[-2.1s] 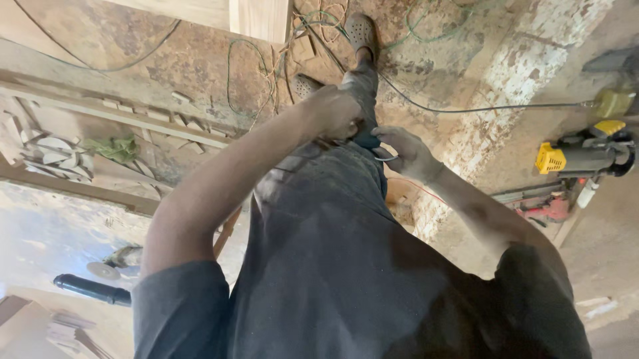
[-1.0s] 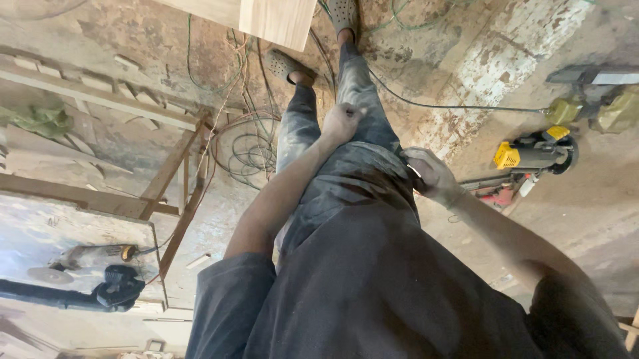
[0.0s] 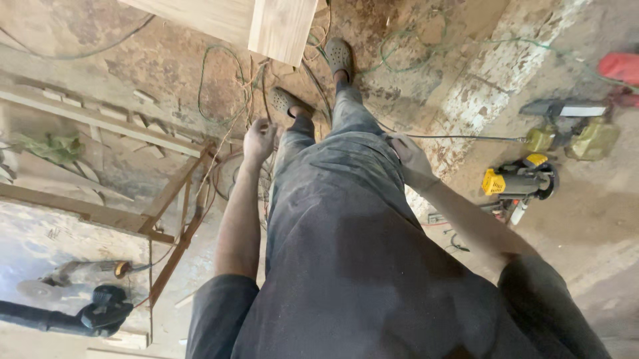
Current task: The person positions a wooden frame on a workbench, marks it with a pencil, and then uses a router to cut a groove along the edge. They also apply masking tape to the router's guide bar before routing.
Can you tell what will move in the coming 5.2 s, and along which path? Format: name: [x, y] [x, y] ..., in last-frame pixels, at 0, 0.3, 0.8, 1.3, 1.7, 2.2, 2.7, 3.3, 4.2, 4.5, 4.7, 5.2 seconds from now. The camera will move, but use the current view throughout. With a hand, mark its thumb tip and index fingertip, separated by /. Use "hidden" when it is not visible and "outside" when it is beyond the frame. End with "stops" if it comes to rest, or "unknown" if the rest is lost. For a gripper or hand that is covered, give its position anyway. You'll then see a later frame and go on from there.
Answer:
left hand: [280, 113]/[270, 108] [255, 121]/[246, 121] [266, 123]/[254, 122] [263, 133]/[256, 133] [261, 124]/[250, 122] [254, 132]/[244, 130] [255, 145]/[249, 145] [280, 174]/[272, 174] [279, 161]/[270, 159] [261, 133]/[250, 131] [272, 130]/[260, 132] [302, 132]/[292, 134]
right hand: [383, 153]/[383, 139] [382, 136]/[381, 124] [389, 116]/[378, 88] [331, 111]/[344, 91] [346, 106]/[353, 102] [327, 80]/[334, 59] [352, 85]/[354, 79] [334, 137]/[336, 117] [346, 116]/[359, 96] [347, 107]/[356, 94] [358, 86]/[373, 73] [397, 31]/[400, 24]

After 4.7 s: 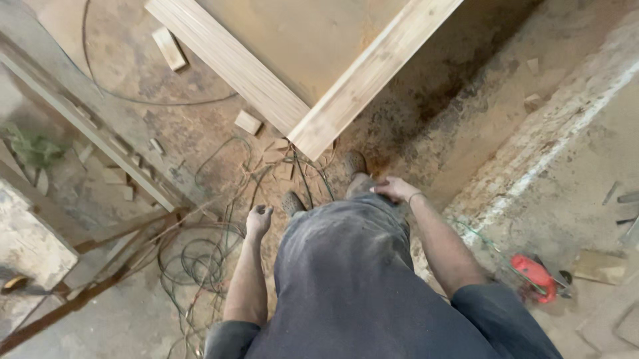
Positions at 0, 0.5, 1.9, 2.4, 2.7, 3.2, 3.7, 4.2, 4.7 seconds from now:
left hand: [280, 195]/[267, 195] [301, 208]/[292, 208] [327, 212]/[319, 220] [303, 185]/[287, 187] [315, 200]/[300, 200] [321, 191]/[306, 193] [323, 194]/[307, 195] [314, 206]/[300, 208] [308, 240]/[300, 245]
right hand: [359, 189]/[371, 187] [394, 168]/[396, 167] [564, 206]/[505, 210] unknown

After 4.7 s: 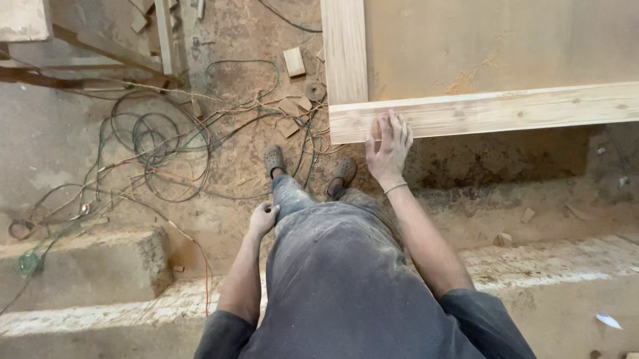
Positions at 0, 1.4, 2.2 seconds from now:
left hand: [285, 197]/[274, 195] [254, 159]/[242, 152] [366, 141]/[383, 116]
right hand: [363, 126]/[378, 100] [344, 122]/[354, 121] [352, 143]/[349, 136]

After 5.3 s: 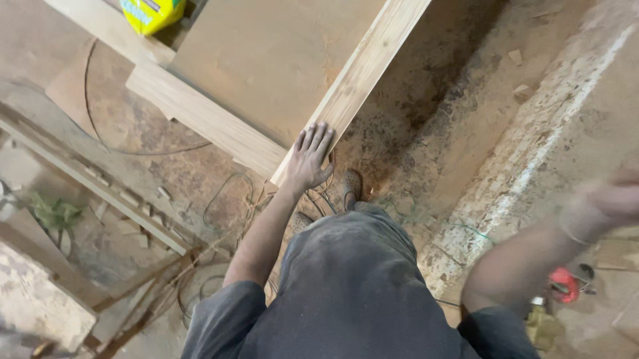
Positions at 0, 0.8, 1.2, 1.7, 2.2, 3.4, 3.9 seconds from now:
green pencil: hidden [348, 144] [310, 141] [309, 140] [314, 138] [239, 160] [136, 146]
left hand: [333, 164]/[332, 125] [293, 213]/[275, 194] [284, 281]/[267, 289] [273, 261]/[261, 263] [275, 250]/[260, 253] [219, 287]/[216, 292] [181, 256]/[188, 265]

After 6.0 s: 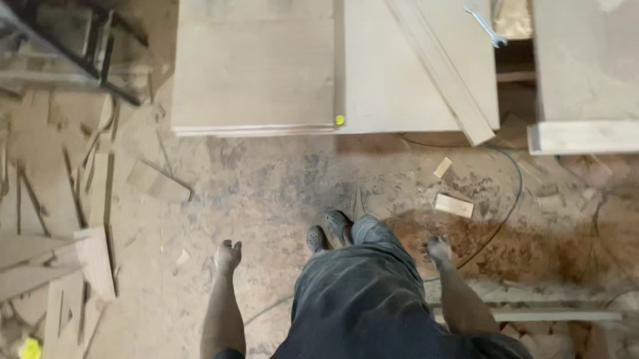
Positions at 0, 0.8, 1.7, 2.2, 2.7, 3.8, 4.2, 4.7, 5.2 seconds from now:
left hand: [244, 235]/[231, 235] [452, 234]/[444, 219] [610, 82]/[609, 70] outside [637, 34]/[635, 17] outside outside outside outside
right hand: [423, 231]/[421, 230] [536, 279]/[532, 275] [582, 298]/[570, 298] [634, 299]/[622, 302] outside outside outside outside outside

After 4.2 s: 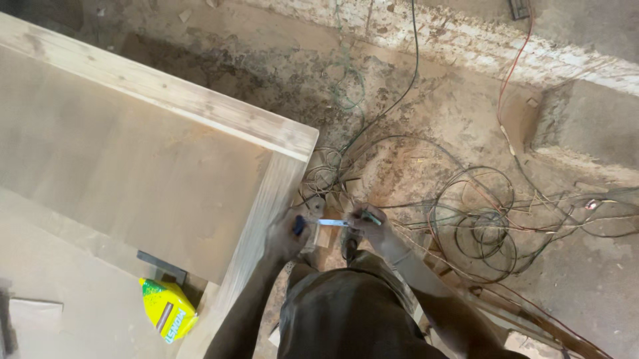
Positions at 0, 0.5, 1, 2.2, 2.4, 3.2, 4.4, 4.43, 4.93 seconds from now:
blue tape measure: [299, 225] [268, 197] [256, 204] [256, 249] [279, 257] [250, 169] [236, 139] [236, 139] [247, 156]
green pencil: [370, 217] [368, 207] [366, 197] [346, 241] [323, 246] [348, 182] [331, 174] stops
left hand: [305, 227]/[299, 214] [286, 180]/[279, 173] [265, 205]/[253, 200] [282, 237]/[276, 229] [304, 253]/[292, 226] [269, 171]/[262, 163] [261, 151]/[254, 144] [261, 151]/[253, 144] [270, 164]/[264, 154]
right hand: [352, 221]/[354, 213] [355, 213]/[350, 214] [347, 191]/[347, 191] [330, 238]/[330, 232] [306, 250]/[306, 237] [327, 179]/[333, 170] [314, 171]/[323, 168] [314, 171]/[323, 168] [320, 169]/[325, 166]

